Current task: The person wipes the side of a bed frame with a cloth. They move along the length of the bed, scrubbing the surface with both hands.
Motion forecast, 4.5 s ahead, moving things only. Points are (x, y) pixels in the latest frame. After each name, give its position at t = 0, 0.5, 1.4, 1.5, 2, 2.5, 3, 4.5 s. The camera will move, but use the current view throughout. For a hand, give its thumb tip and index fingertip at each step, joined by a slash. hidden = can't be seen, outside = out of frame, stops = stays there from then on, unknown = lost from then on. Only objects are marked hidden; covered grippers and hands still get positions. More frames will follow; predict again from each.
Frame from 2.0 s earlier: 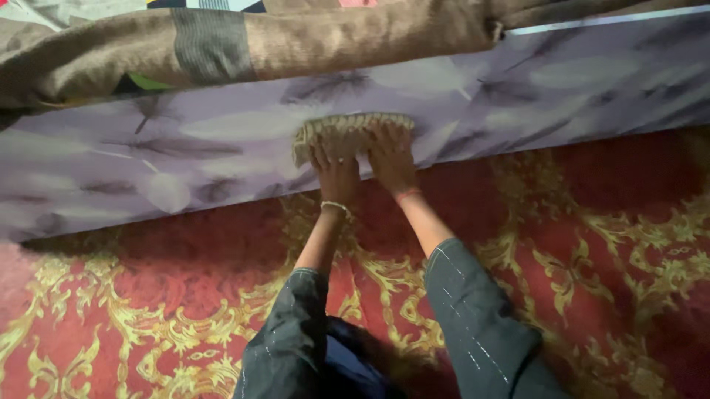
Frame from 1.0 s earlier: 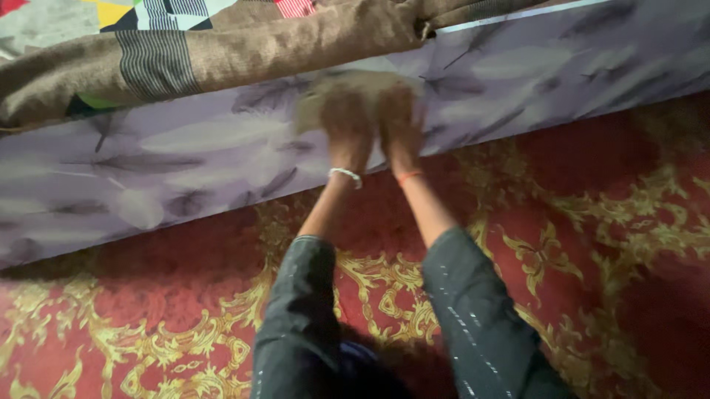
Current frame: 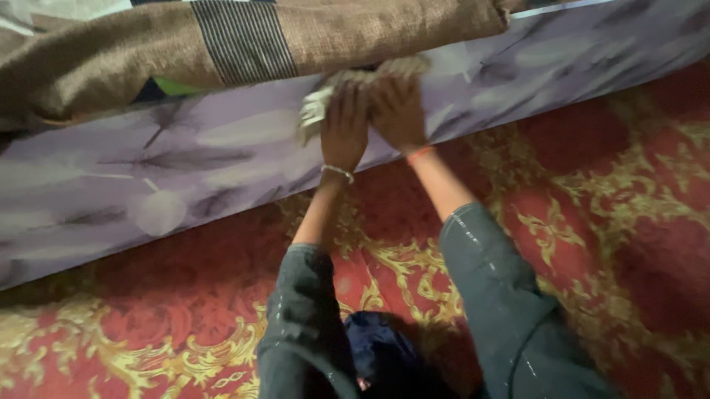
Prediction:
beige striped cloth: (362, 91) (319, 84) (229, 121) (219, 123) (301, 117) (309, 116) (360, 91) (414, 74)
left hand: (356, 115)/(354, 90) (324, 109)/(308, 88) (250, 144)/(207, 120) (247, 153)/(201, 129) (319, 136)/(283, 121) (317, 138)/(302, 118) (367, 120)/(357, 92) (398, 103)/(389, 80)
right hand: (369, 112)/(368, 89) (333, 105)/(325, 78) (271, 133)/(249, 112) (263, 141)/(241, 118) (336, 132)/(323, 111) (347, 129)/(337, 108) (400, 105)/(394, 81) (406, 90)/(399, 64)

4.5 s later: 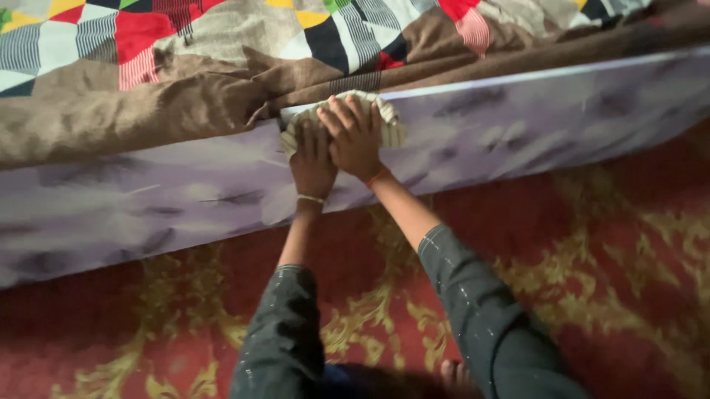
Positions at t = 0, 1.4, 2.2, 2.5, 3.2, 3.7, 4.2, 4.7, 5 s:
beige striped cloth: (342, 120) (398, 133) (336, 140) (394, 125) (468, 113) (321, 123) (342, 128) (459, 127) (474, 131)
left hand: (330, 144)/(321, 123) (392, 148)/(387, 130) (345, 149)/(320, 135) (402, 133)/(384, 117) (468, 131)/(475, 107) (325, 137)/(306, 119) (351, 137)/(324, 125) (462, 141)/(454, 123) (473, 147)/(479, 127)
right hand: (331, 134)/(321, 110) (396, 143)/(413, 123) (354, 150)/(350, 131) (404, 135)/(410, 115) (469, 121)/(499, 101) (325, 133)/(330, 108) (353, 138)/(351, 119) (460, 136)/(472, 121) (473, 139)/(487, 126)

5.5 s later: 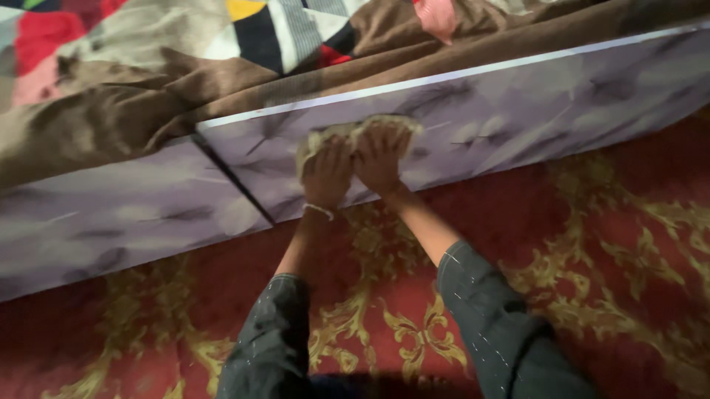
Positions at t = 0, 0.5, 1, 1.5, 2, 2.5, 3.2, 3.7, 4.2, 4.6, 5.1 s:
beige striped cloth: (357, 140) (272, 155) (347, 142) (448, 126) (400, 124) (260, 130) (363, 138) (424, 133) (319, 120) (247, 111) (357, 99)
left hand: (348, 158)/(345, 142) (281, 177)/(256, 162) (355, 159)/(335, 148) (442, 145)/(445, 125) (392, 143)/(395, 122) (267, 154)/(246, 137) (368, 150)/(349, 139) (415, 148)/(420, 129) (312, 148)/(301, 131) (245, 130)/(215, 112) (360, 102)/(340, 85)
right hand: (354, 153)/(361, 135) (274, 167)/(261, 149) (355, 152)/(346, 136) (446, 136)/(461, 118) (401, 132)/(417, 113) (268, 148)/(259, 126) (374, 148)/(372, 132) (419, 146)/(435, 126) (323, 137)/(329, 111) (255, 126)/(246, 96) (375, 98)/(374, 75)

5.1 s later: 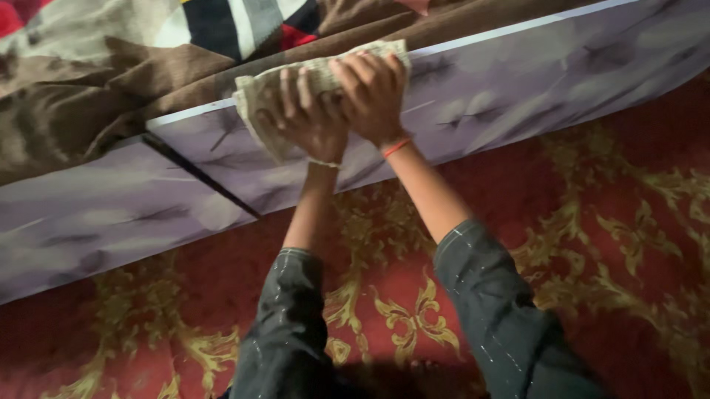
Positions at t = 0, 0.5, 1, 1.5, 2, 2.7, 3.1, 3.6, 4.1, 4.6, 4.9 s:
beige striped cloth: (322, 89) (404, 76) (274, 108) (234, 121) (351, 89) (378, 86) (255, 120) (240, 112) (400, 116) (422, 119) (341, 138)
left hand: (326, 92)/(303, 75) (406, 81)/(393, 58) (252, 93)/(241, 93) (191, 95)/(194, 99) (324, 62)/(319, 69) (372, 83)/(366, 62) (248, 110)/(229, 96) (253, 126)/(213, 111) (398, 138)/(392, 118) (406, 138)/(420, 114) (329, 167)/(333, 144)
right hand: (340, 87)/(336, 62) (431, 56)/(430, 47) (288, 87)/(292, 84) (247, 101)/(249, 94) (375, 66)/(377, 62) (390, 61)/(387, 64) (257, 109)/(256, 97) (251, 125)/(237, 99) (403, 125)/(410, 112) (423, 127)/(438, 109) (341, 152)/(346, 134)

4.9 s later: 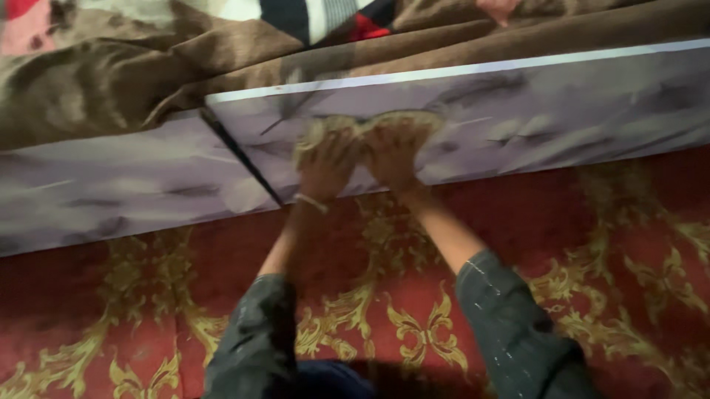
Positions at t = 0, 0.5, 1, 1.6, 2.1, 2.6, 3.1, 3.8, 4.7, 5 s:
beige striped cloth: (366, 133) (321, 166) (382, 186) (444, 151) (369, 92) (248, 86) (364, 71) (429, 63) (264, 68) (376, 62)
left hand: (348, 161)/(357, 139) (306, 193)/(310, 172) (379, 221)/(376, 196) (426, 177)/(439, 154) (344, 123)/(358, 101) (247, 108)/(227, 81) (367, 90)/(350, 64) (421, 82)/(425, 49) (282, 81)/(244, 52) (385, 79)/(358, 51)
right hand: (363, 147)/(372, 130) (326, 178)/(317, 162) (408, 203)/(392, 186) (449, 169)/(455, 157) (356, 117)/(375, 86) (248, 103)/(238, 71) (373, 83)/(383, 48) (445, 67)/(457, 43) (287, 78)/(293, 41) (401, 71)/(408, 38)

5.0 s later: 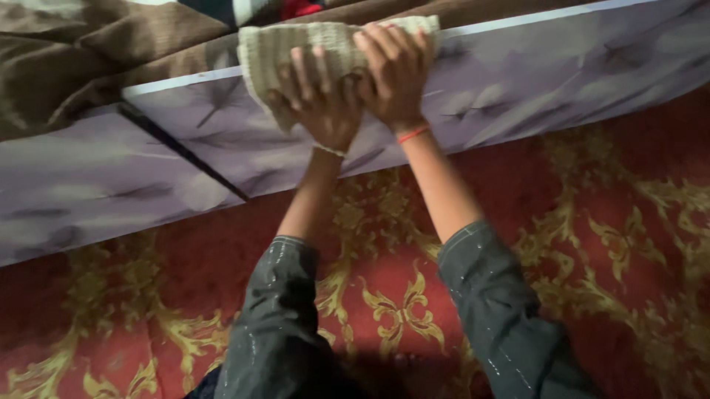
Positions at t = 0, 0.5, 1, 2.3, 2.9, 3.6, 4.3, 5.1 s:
beige striped cloth: (337, 61) (455, 53) (329, 73) (464, 67) (351, 91) (276, 130) (395, 138) (407, 85)
left hand: (348, 76)/(319, 52) (453, 61)/(445, 32) (319, 80)/(293, 54) (445, 93)/(463, 64) (334, 116)/(336, 94) (283, 145)/(263, 134) (389, 167)/(393, 141) (393, 113)/(408, 86)
right hand: (362, 67)/(364, 36) (470, 53)/(485, 26) (334, 76)/(346, 48) (469, 71)/(512, 41) (358, 99)/(375, 68) (282, 138)/(273, 119) (399, 154)/(407, 140) (407, 102)/(449, 70)

